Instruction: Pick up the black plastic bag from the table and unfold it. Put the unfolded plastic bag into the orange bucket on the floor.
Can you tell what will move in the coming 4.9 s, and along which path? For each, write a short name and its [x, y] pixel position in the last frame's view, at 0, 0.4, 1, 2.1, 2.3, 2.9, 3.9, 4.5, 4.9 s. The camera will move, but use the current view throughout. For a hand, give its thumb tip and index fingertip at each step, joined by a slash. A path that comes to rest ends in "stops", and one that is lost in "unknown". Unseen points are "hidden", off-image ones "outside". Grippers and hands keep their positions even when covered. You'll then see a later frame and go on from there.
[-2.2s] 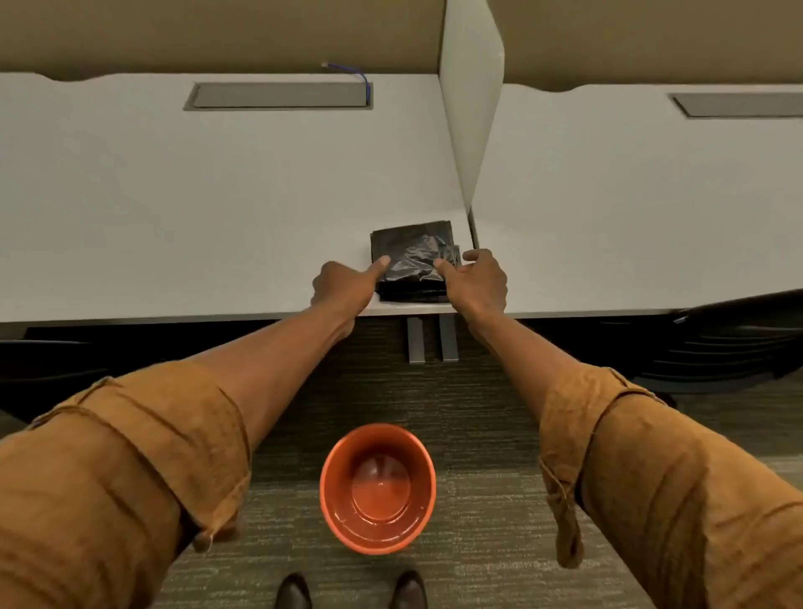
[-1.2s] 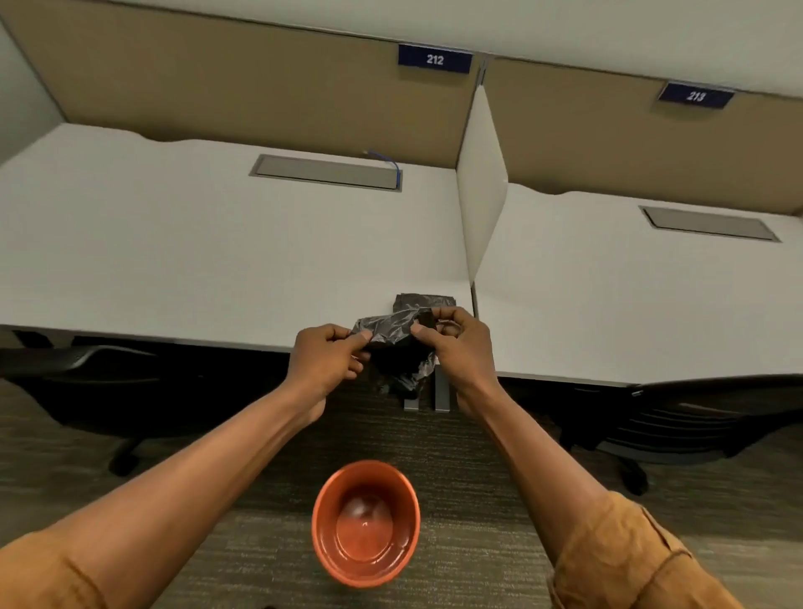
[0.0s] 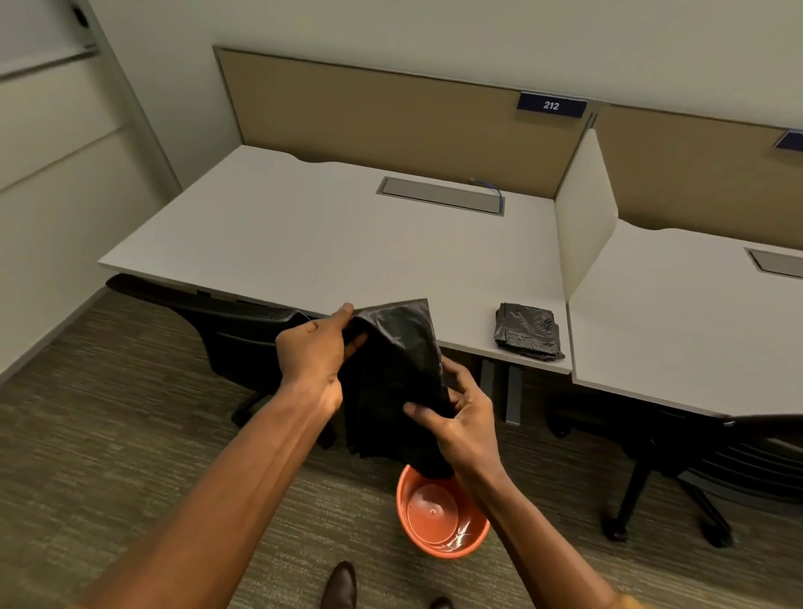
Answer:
black plastic bag: [394, 383] [415, 402] [409, 392] [414, 423] [414, 423] [385, 452] [414, 493] [419, 479] [437, 445]
left hand: [355, 307]/[355, 323] [358, 338]/[363, 356] [394, 376]/[396, 372] [361, 395]/[354, 413] [374, 368]/[374, 413] [323, 391]/[342, 381] [311, 386]/[314, 390] [340, 381]/[350, 383] [321, 391]/[318, 410]
right hand: [405, 407]/[430, 358] [420, 360]/[425, 354] [451, 351]/[446, 375] [454, 378]/[450, 370] [438, 378]/[440, 375] [444, 419]/[454, 408] [478, 400]/[480, 405] [502, 467]/[496, 458] [549, 453]/[548, 442]

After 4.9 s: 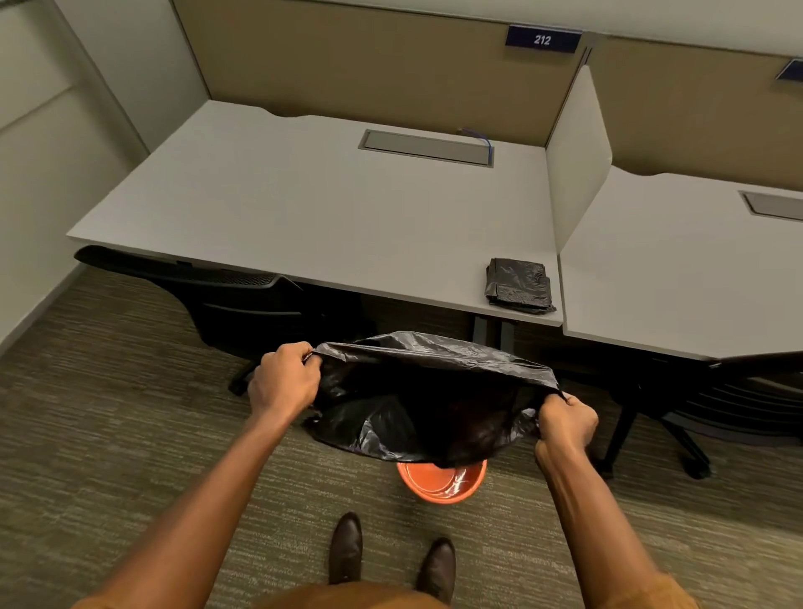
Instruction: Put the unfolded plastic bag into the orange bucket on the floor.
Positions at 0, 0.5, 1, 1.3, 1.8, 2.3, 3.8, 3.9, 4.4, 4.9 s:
black plastic bag: [430, 402] [431, 411] [427, 420] [443, 437] [457, 445] [475, 455] [433, 469] [431, 467] [433, 476] [440, 472]
left hand: [310, 356]/[309, 374] [318, 376]/[326, 370] [317, 378]/[318, 388] [344, 404]/[351, 409] [379, 410]/[371, 414] [372, 424]/[378, 435] [368, 468]/[376, 458] [366, 463]/[374, 455] [374, 471]/[383, 468] [387, 459]/[392, 458]
right hand: [541, 403]/[540, 393] [516, 426]/[530, 418] [531, 461]/[535, 461] [545, 463]/[531, 459] [550, 450]/[541, 445] [564, 428]/[558, 442] [495, 481]/[485, 479] [492, 477]/[484, 476] [494, 490]/[485, 492] [491, 489]/[486, 486]

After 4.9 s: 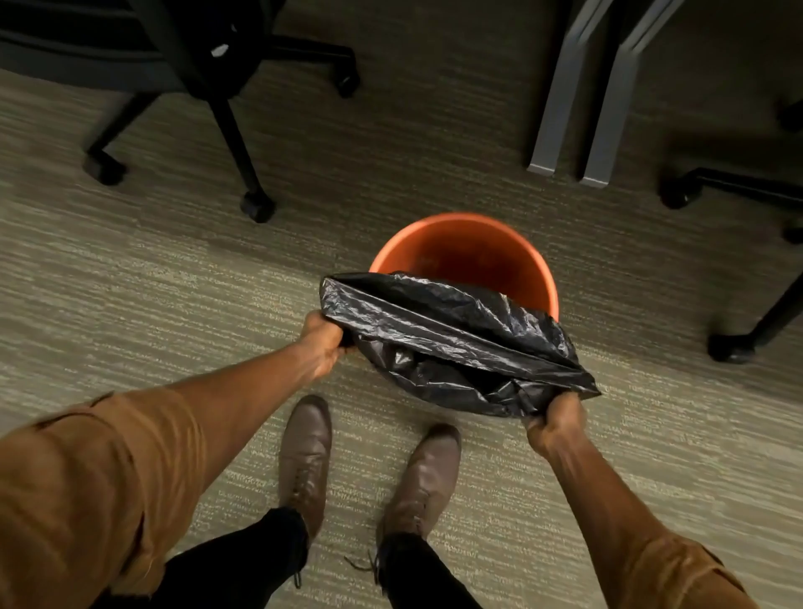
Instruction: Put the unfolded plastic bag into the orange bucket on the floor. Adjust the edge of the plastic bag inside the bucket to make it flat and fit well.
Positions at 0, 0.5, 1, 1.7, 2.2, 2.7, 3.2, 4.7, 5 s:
black plastic bag: [454, 344] [453, 327] [457, 320] [462, 315] [458, 311] [456, 322] [458, 306] [457, 318] [457, 313]
left hand: [352, 312]/[361, 313] [342, 271]/[350, 269] [362, 241]/[362, 235] [382, 222]/[388, 217] [407, 210]/[406, 204] [368, 253]/[374, 255] [433, 222]/[416, 214] [421, 299]/[428, 272] [440, 320]/[437, 300]
right hand: [549, 380]/[538, 372] [559, 335]/[563, 328] [570, 315]/[572, 300] [572, 281]/[577, 273] [542, 247]/[545, 245] [533, 288]/[533, 290] [537, 250]/[544, 238] [439, 370]/[467, 342] [454, 333]/[463, 321]

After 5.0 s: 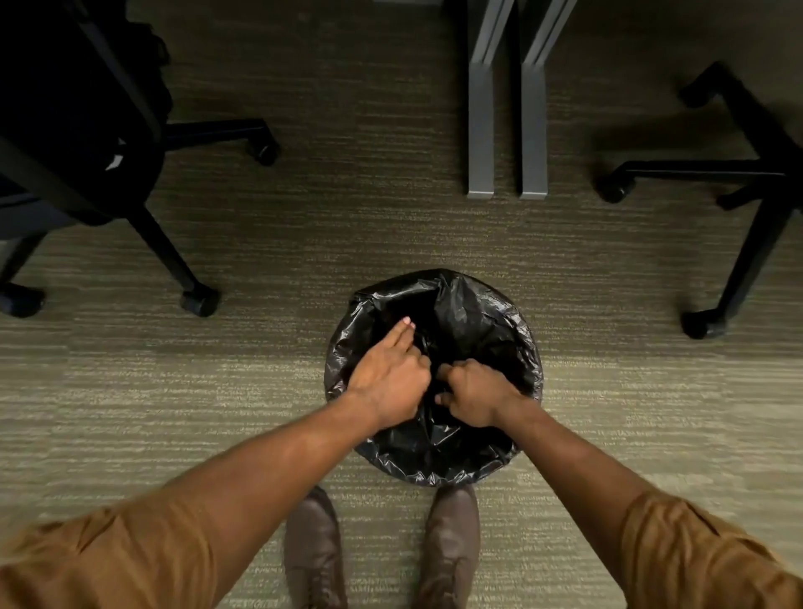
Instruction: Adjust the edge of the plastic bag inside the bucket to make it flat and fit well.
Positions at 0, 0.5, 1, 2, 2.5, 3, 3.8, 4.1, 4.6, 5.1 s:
left hand: [418, 389]/[410, 365] [467, 455]/[421, 417] [371, 360]/[339, 322] [382, 317]/[385, 280] [365, 312]/[372, 287] [403, 363]/[351, 313] [381, 451]/[391, 435] [379, 450]/[394, 432] [376, 393]/[344, 353] [342, 383]/[330, 338]
right hand: [436, 397]/[442, 377] [420, 366]/[424, 316] [503, 368]/[539, 331] [411, 304]/[404, 266] [470, 301]/[480, 278] [540, 326]/[552, 320] [504, 452]/[490, 434] [530, 423]/[503, 395] [479, 438]/[490, 379] [520, 397]/[543, 362]

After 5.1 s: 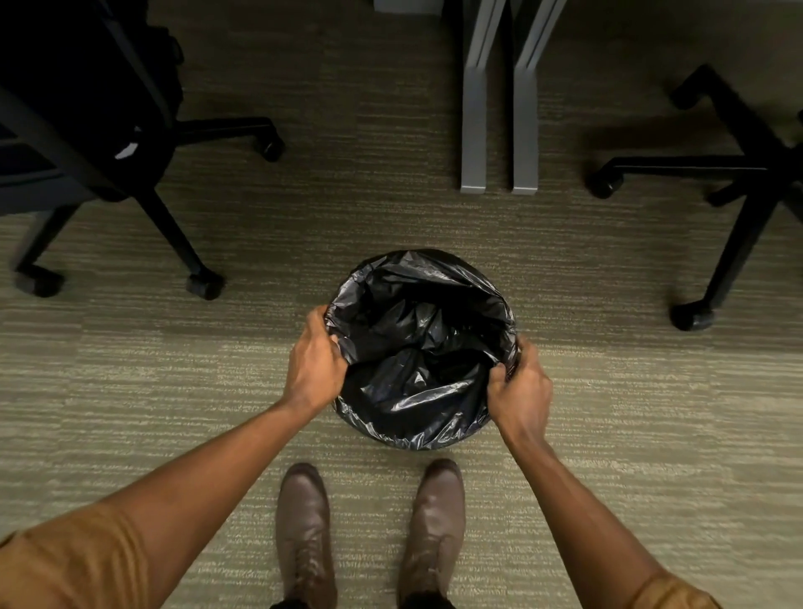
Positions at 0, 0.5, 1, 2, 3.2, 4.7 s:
black plastic bag: [422, 349] [423, 348] [419, 348] [415, 349] [421, 349] [447, 174]
orange bucket: [422, 349] [422, 349] [422, 349] [422, 349] [420, 349] [447, 176]
left hand: [329, 351]/[319, 310] [338, 340]/[324, 313] [301, 316]/[360, 334] [344, 355]/[333, 356] [339, 355]/[334, 361] [382, 171]/[369, 185]
right hand: [497, 369]/[520, 337] [418, 408]/[454, 389] [475, 378]/[492, 359] [444, 294]/[479, 262] [485, 392]/[522, 378] [510, 203]/[518, 211]

